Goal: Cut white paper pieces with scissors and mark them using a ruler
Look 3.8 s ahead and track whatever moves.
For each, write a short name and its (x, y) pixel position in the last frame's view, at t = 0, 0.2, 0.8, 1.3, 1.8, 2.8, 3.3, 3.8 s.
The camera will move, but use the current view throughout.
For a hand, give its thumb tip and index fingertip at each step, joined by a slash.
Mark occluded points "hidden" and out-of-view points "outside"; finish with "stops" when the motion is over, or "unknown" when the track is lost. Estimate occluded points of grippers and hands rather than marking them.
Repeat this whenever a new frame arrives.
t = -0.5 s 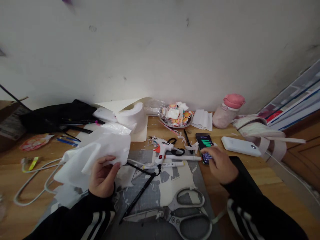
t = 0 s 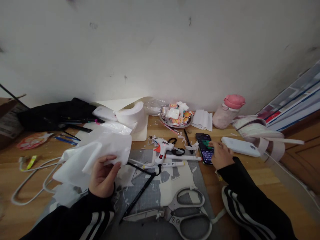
large silver scissors: (167, 214) (167, 214) (167, 214) (167, 214) (167, 214) (170, 219) (157, 219) (170, 212)
glossy white paper sheet: (97, 152) (97, 152) (97, 153) (97, 153) (97, 153) (83, 181) (84, 174) (83, 173)
left hand: (123, 163)/(114, 159) (123, 163)/(114, 159) (122, 164)/(114, 159) (123, 163)/(115, 159) (121, 163)/(117, 155) (101, 200)/(99, 183) (93, 193)/(93, 179) (102, 198)/(99, 178)
right hand: (215, 156)/(207, 144) (218, 157)/(210, 144) (220, 158)/(210, 145) (214, 152)/(209, 144) (196, 141)/(208, 135) (185, 216)/(179, 203) (169, 218)/(172, 208) (187, 226)/(156, 205)

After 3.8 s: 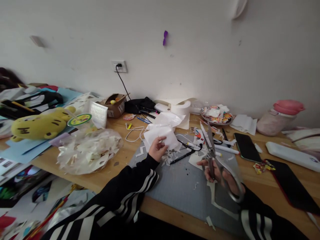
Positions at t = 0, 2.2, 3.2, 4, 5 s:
large silver scissors: (214, 156) (193, 172) (192, 176) (191, 175) (194, 172)
left hand: (170, 146)/(165, 139) (168, 147)/(161, 130) (171, 153)/(168, 133) (168, 148)/(164, 131) (158, 140)/(146, 126)
right hand: (225, 168)/(199, 164) (210, 184)/(195, 184) (208, 191)/(193, 184) (209, 192)/(195, 186) (209, 190)/(196, 185)

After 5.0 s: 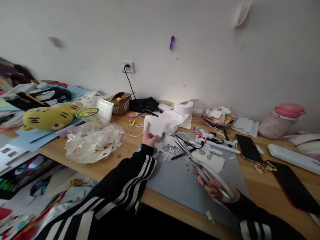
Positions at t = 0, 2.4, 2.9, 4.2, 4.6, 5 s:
right hand: (210, 181)/(197, 178) (179, 143)/(174, 143) (173, 148)/(171, 143) (174, 154)/(167, 152) (177, 153)/(175, 153) (181, 150)/(176, 149)

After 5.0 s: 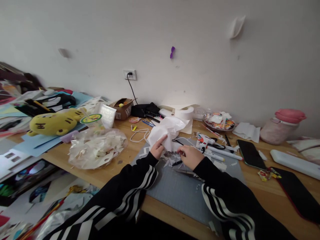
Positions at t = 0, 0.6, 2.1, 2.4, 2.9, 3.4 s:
large silver scissors: (193, 175) (193, 175) (209, 161) (201, 160) (199, 168) (198, 169)
left hand: (166, 147)/(167, 136) (166, 147)/(161, 140) (170, 145)/(165, 141) (168, 145)/(165, 136) (167, 145)/(169, 139) (166, 142)/(170, 140)
right hand: (181, 155)/(177, 154) (216, 179)/(210, 176) (220, 169)/(195, 170) (217, 176)/(197, 176) (212, 175)/(200, 178) (213, 178)/(200, 179)

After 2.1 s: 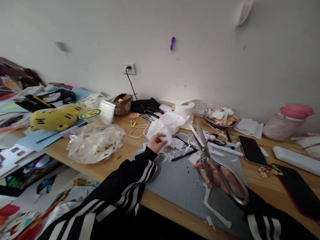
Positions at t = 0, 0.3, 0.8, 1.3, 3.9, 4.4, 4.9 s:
large silver scissors: (208, 157) (199, 156) (198, 164) (197, 165) hidden (193, 166) (193, 167)
right hand: (219, 165)/(194, 166) (216, 173)/(195, 172) (211, 171)/(199, 174) (212, 174)/(199, 175) unknown

